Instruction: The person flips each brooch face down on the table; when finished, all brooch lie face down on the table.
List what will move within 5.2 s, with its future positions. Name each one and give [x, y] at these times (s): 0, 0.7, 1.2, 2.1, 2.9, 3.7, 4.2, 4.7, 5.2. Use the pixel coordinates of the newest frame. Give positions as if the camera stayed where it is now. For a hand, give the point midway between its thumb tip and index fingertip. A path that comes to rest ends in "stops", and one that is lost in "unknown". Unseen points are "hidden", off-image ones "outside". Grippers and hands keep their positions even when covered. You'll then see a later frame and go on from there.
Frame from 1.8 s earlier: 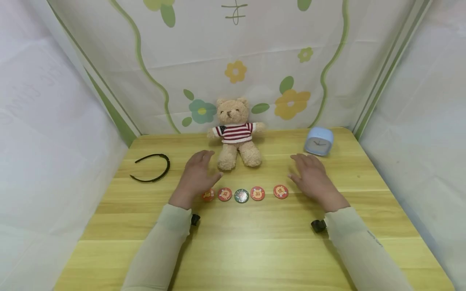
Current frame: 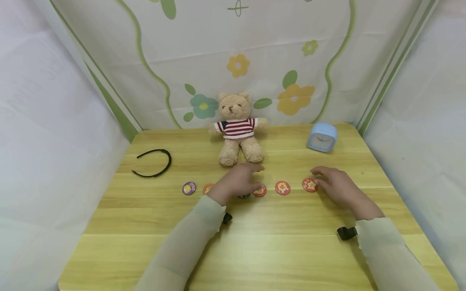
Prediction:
left hand: [265, 177] [290, 184] [299, 185] [309, 190] [309, 191] [307, 180] [313, 184] [316, 188] [314, 189]
right hand: [315, 176] [318, 182] [317, 185] [315, 189] [313, 188] [317, 185] [317, 186] [320, 187] [322, 188]

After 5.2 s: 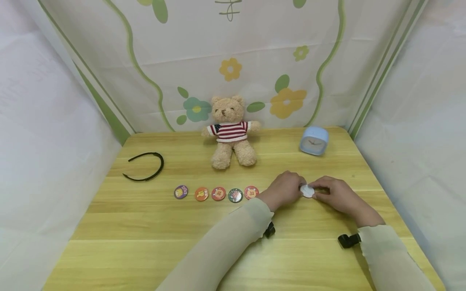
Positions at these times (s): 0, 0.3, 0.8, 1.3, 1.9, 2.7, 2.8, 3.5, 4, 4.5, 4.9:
red brooch with yellow figure: hidden hidden [275, 191] [279, 192] [284, 193] [284, 186] [284, 188] [286, 190] stops
left hand: [305, 192] [300, 190] [276, 193] [281, 194] [284, 194] [283, 186] [283, 185] [286, 190] [286, 194] [284, 193] [262, 192]
right hand: [313, 191] [313, 192] [313, 192] [312, 191] [290, 193] [290, 186] [292, 187] [292, 190] stops

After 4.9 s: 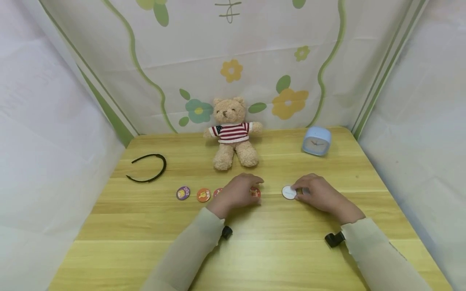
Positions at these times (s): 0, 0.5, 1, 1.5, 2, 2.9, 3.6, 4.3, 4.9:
red-orange cartoon brooch: [255, 193] [255, 194] [265, 193] stops
left hand: [263, 193] [253, 197] [263, 195] [265, 196] [266, 194] [267, 189] [266, 196] [236, 197] [242, 198]
right hand: [295, 194] [295, 194] [291, 191] [274, 197] [271, 196] [273, 192] [274, 196] [275, 196] [270, 194]

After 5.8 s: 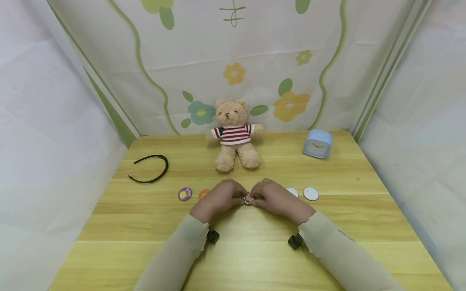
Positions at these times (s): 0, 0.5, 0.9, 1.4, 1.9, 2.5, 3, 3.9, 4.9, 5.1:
pinkish red cartoon brooch: hidden hidden hidden hidden hidden [222, 196] [229, 196] stops
left hand: [247, 200] [246, 193] [246, 190] [248, 195] [247, 197] [219, 197] [225, 198] [229, 197] stops
right hand: [251, 202] [253, 194] [255, 194] [253, 195] [253, 199] [254, 199] [249, 198] [232, 199] stops

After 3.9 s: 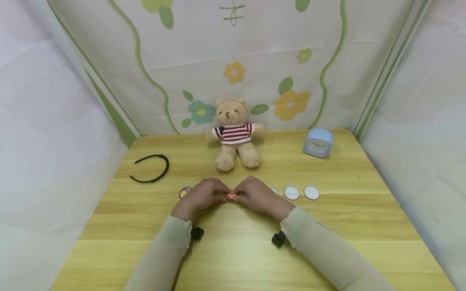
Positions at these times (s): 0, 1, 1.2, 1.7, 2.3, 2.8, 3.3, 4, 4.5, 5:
left hand: [229, 197] [231, 194] [231, 196] [228, 197] [203, 198] [210, 198] [210, 198] [210, 192] [211, 196] [211, 199]
right hand: [232, 199] [235, 196] [235, 198] [236, 200] [236, 200] [222, 199] [213, 201] [216, 192] [216, 195] [217, 197]

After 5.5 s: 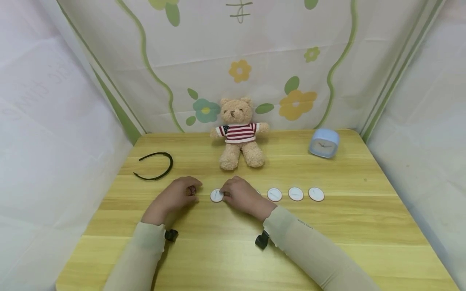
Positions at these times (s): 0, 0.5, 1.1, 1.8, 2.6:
left hand: [199, 193] [188, 194] [193, 197] [193, 198] [190, 191]
right hand: [220, 196] [220, 196] [202, 197] [195, 199] [199, 192]

